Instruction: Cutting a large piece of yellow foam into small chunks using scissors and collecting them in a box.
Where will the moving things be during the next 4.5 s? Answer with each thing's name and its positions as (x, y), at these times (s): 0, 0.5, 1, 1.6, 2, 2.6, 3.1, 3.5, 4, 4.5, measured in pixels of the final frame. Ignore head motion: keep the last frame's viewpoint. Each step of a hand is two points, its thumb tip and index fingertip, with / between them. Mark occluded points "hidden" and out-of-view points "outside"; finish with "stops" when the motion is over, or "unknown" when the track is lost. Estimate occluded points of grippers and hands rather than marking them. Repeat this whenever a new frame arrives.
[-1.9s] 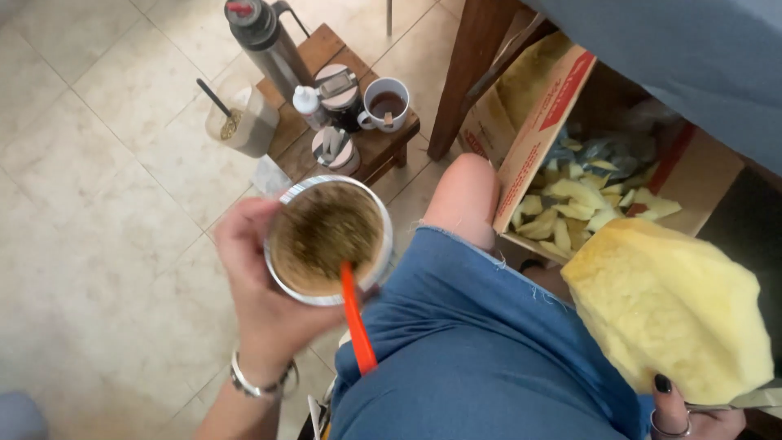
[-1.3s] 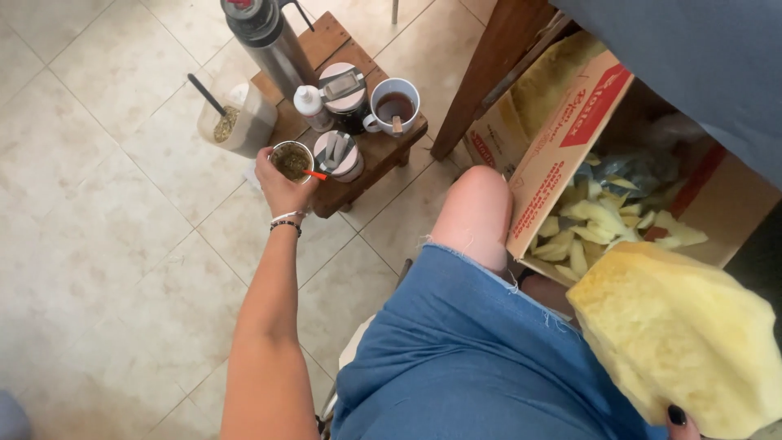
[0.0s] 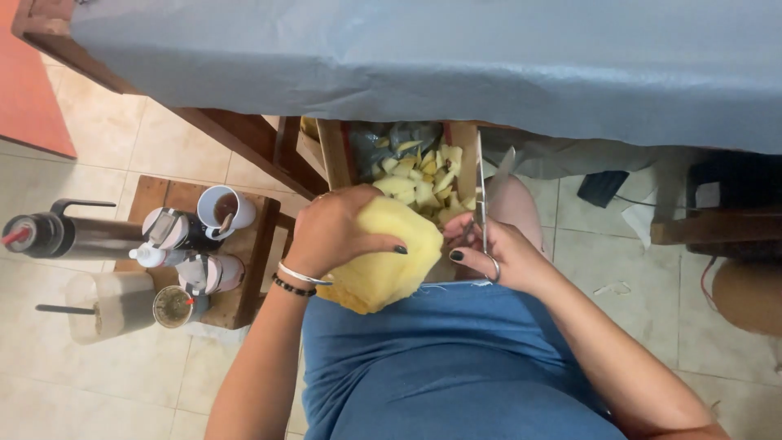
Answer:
metal scissors: (484, 214) (438, 252) (429, 244) (431, 252) (429, 240) (422, 246) (443, 245) (422, 243) (434, 248) (429, 246)
left hand: (402, 251)/(385, 200) (387, 226)/(377, 194) (383, 215)/(369, 192) (376, 212)/(376, 194) (374, 214)/(367, 193) (367, 208)/(365, 188) (366, 219)/(364, 190) (380, 223)/(378, 204) (387, 222)/(376, 202) (383, 228)/(378, 210)
right hand: (449, 255)/(446, 231) (426, 301)/(452, 272) (426, 280)/(441, 278) (421, 295)/(450, 265) (426, 279)/(448, 275) (415, 284)/(435, 272) (441, 293)/(463, 264) (421, 286)/(449, 268) (434, 286)/(456, 274) (432, 285)/(452, 269)

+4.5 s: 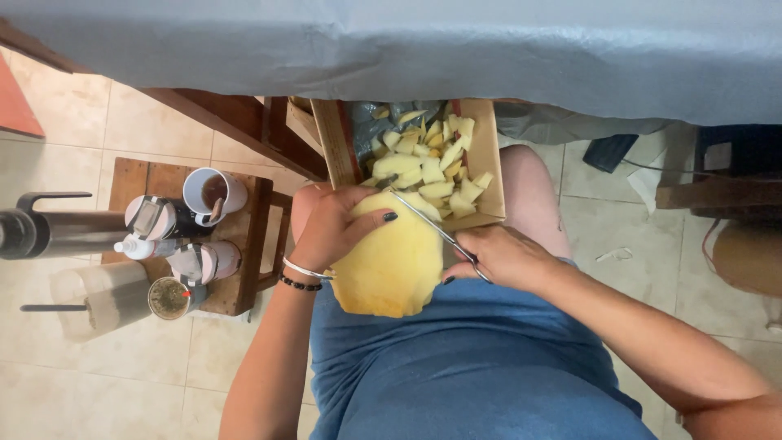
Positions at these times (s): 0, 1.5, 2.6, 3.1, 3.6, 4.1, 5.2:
metal scissors: (442, 233) (447, 228) (465, 223) (435, 244) (455, 231) (459, 244) (488, 218)
left hand: (393, 217)/(386, 197) (389, 231)/(388, 182) (388, 231)/(382, 200) (392, 226)/(389, 204) (380, 236)/(362, 200) (395, 232)/(385, 186) (382, 266)/(359, 220)
right hand: (447, 275)/(468, 257) (458, 276)/(480, 263) (477, 280)/(490, 244) (439, 285)/(458, 264) (462, 283)/(478, 261) (469, 298)/(483, 261) (494, 272)/(490, 265)

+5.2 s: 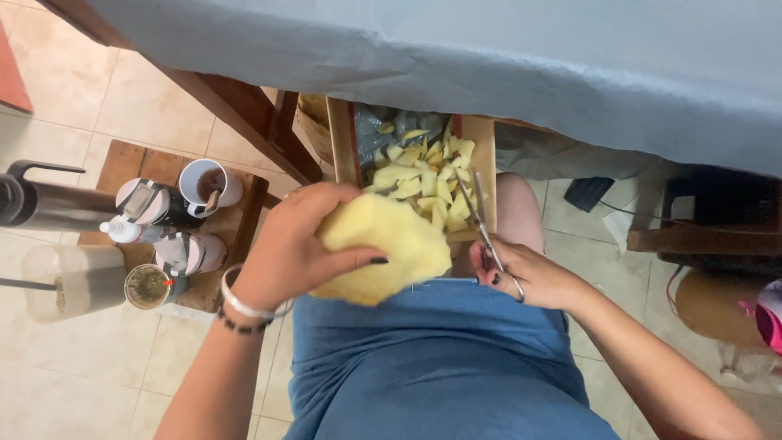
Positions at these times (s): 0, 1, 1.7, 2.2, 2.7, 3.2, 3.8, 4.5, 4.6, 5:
large yellow foam piece: (379, 248) (371, 281) (380, 271) (376, 274) (369, 276) (377, 264) (380, 281) (381, 269) stops
metal scissors: (483, 229) (449, 272) (440, 256) (437, 256) (459, 266) (440, 249) (443, 255) (465, 255) (455, 254) (444, 250)
left hand: (385, 257)/(368, 212) (394, 258)/(379, 219) (407, 237)/(392, 211) (401, 245)/(391, 220) (394, 258)/(387, 214) (397, 244)/(390, 206) (403, 246)/(399, 224) (400, 233)/(392, 214) stops
right hand: (485, 277)/(479, 274) (439, 328)/(452, 284) (432, 296)/(450, 289) (431, 296)/(448, 285) (455, 313)/(462, 283) (432, 292)/(450, 281) (434, 307)/(448, 257) (456, 300)/(470, 269) (449, 306)/(466, 265) (436, 295)/(460, 278)

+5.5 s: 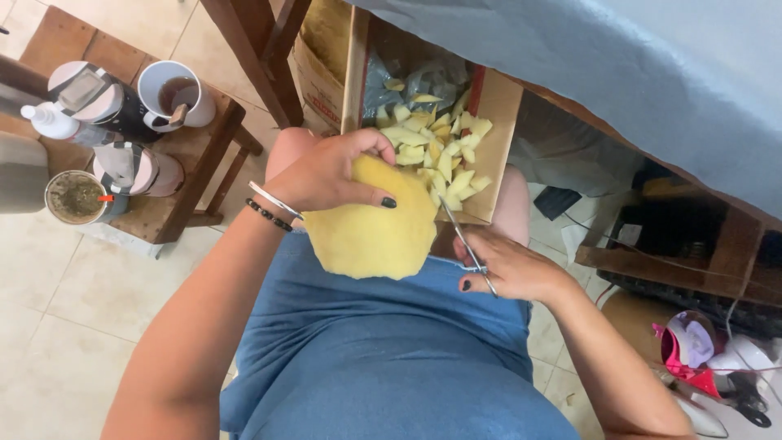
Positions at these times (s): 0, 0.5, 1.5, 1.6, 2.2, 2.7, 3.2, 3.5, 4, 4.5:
large yellow foam piece: (373, 221) (379, 221) (369, 227) (363, 221) (422, 227) (393, 237) (374, 242) (375, 229) (365, 223) (375, 233)
metal scissors: (462, 238) (440, 228) (439, 218) (445, 216) (500, 216) (485, 224) (433, 240) (425, 235) (454, 242) (428, 244)
left hand: (394, 204)/(395, 163) (402, 201)/(400, 159) (394, 190)/(386, 162) (388, 187)/(378, 156) (428, 309)/(427, 312) (390, 277)/(357, 205) (372, 269)/(332, 223) (372, 249)/(334, 213) (366, 239)/(333, 197) (365, 256)/(354, 202)
right hand: (449, 286)/(459, 258) (428, 272)/(447, 263) (433, 271)/(452, 262) (440, 266)/(457, 262) (479, 255)/(454, 248) (434, 267)/(443, 250) (414, 290)/(445, 265) (412, 276)/(435, 270) (443, 292)/(444, 275) (415, 294)/(435, 280)

